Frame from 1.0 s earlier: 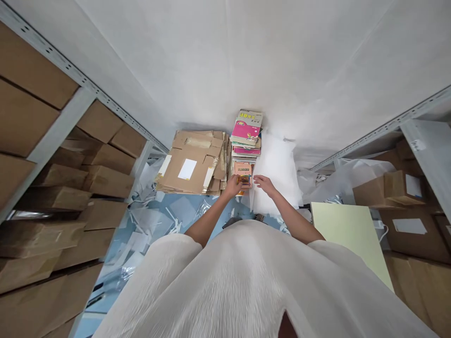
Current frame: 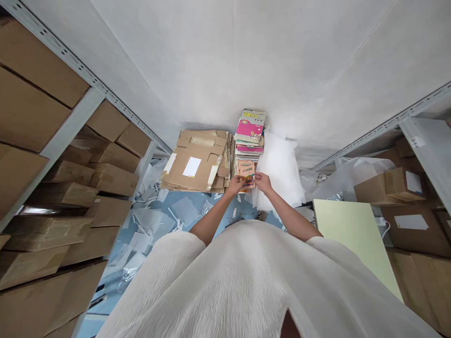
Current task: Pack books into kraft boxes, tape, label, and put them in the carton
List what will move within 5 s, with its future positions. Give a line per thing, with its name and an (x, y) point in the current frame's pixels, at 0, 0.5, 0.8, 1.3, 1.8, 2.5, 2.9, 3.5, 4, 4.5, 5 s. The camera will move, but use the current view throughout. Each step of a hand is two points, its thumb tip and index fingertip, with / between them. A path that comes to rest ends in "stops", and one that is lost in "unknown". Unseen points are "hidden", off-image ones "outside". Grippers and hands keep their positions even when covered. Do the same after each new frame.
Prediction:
small orange book: (246, 173) (276, 185) (304, 205) (349, 249) (365, 268) (365, 259) (365, 259) (376, 258) (365, 244) (362, 243) (368, 249)
right hand: (253, 180)/(253, 175) (280, 192)/(282, 188) (303, 212)/(306, 209) (342, 253)/(339, 250) (352, 269)/(347, 266) (349, 263)/(345, 263) (349, 263)/(345, 263) (358, 257)/(353, 258) (348, 250)/(343, 249) (346, 250)/(343, 250) (347, 250)/(348, 252)

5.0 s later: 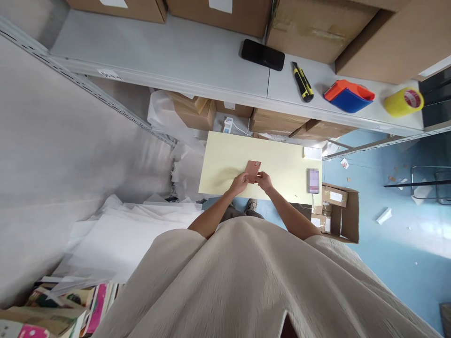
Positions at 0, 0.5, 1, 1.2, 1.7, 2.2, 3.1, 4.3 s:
small orange book: (252, 171) (239, 168) (238, 168) (235, 165) (218, 150) stops
orange and blue tape dispenser: (349, 96) (349, 96) (349, 96) (349, 96) (349, 96) (349, 96) (349, 96) (308, 157)
left hand: (247, 181)/(250, 175) (235, 178)/(235, 172) (235, 189)/(240, 182) (231, 190)/(236, 181) (218, 175)/(218, 161) (216, 171)/(215, 156) (235, 172)/(234, 158) (265, 192)/(263, 179)
right hand: (253, 177)/(255, 176) (240, 178)/(242, 177) (248, 189)/(243, 177) (246, 190)/(240, 175) (228, 175)/(223, 162) (227, 174)/(220, 158) (306, 144)/(315, 128) (309, 171)/(305, 165)

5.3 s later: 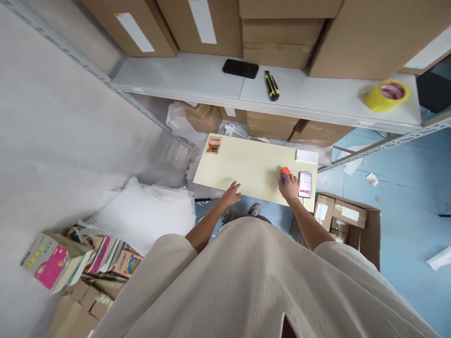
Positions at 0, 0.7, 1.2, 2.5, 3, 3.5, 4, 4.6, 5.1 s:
white foam wrap sheet: hidden hidden (150, 221) (166, 204) (218, 173) (236, 172) (239, 169) (238, 173) (236, 174)
left hand: (241, 193)/(241, 185) (201, 214)/(199, 205) (161, 240)/(162, 228) (182, 211)/(183, 201) (217, 190)/(218, 181) (229, 187)/(231, 179) (225, 185)/(230, 178) (209, 157)/(210, 154) (211, 153)/(206, 152)
right hand: (281, 179)/(283, 176) (223, 186)/(222, 187) (167, 214)/(171, 212) (194, 188)/(197, 185) (244, 173)/(243, 171) (262, 170)/(260, 168) (260, 174)/(258, 172) (250, 179)/(249, 176) (248, 181)/(248, 178)

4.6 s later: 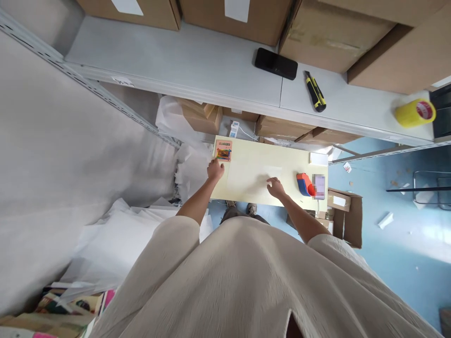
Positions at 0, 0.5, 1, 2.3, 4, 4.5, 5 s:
small orange book: (223, 150) (224, 150) (229, 147) (257, 178) (260, 178) stops
white foam wrap sheet: (255, 180) (253, 181) (254, 183) (266, 184) (263, 176) stops
left hand: (221, 165)/(219, 160) (220, 159)/(214, 157) (222, 154)/(222, 154) (248, 187)/(248, 182) (247, 187)/(254, 182) (252, 189)/(256, 187) (260, 187)/(257, 182)
right hand: (269, 186)/(266, 182) (267, 188)/(265, 184) (269, 191)/(266, 187) (276, 190)/(277, 187) (257, 183)/(255, 180) (266, 183)/(265, 181) (265, 180)/(265, 183)

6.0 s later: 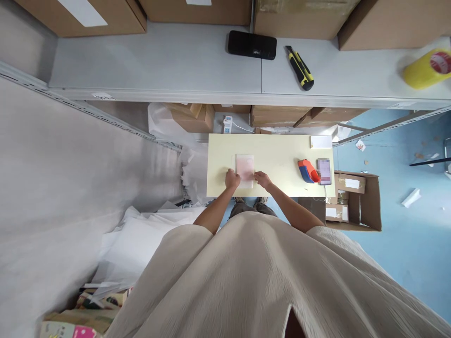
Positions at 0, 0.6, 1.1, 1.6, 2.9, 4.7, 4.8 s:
small orange book: (245, 169) (245, 168) (233, 157) (220, 148) (227, 156) stops
white foam wrap sheet: (245, 170) (244, 169) (233, 158) (220, 149) (227, 160) stops
left hand: (236, 175)/(234, 171) (239, 174)/(238, 171) (231, 167)/(227, 158) (218, 163)/(217, 155) (239, 212)/(235, 203) outside outside

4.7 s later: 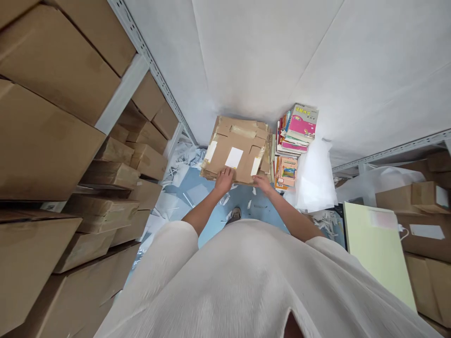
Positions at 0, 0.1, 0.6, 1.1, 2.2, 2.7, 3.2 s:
flat kraft box with white label: (235, 154) (234, 153) (232, 143) (237, 145) (241, 128) (292, 128) (395, 189)
left hand: (233, 181)/(235, 171) (233, 180)/(235, 171) (230, 166)/(234, 159) (227, 168)/(226, 159) (211, 152)/(203, 141) (248, 149)/(243, 136) (322, 177)/(322, 163)
right hand: (251, 176)/(251, 177) (251, 175)/(251, 175) (253, 161)/(251, 157) unknown

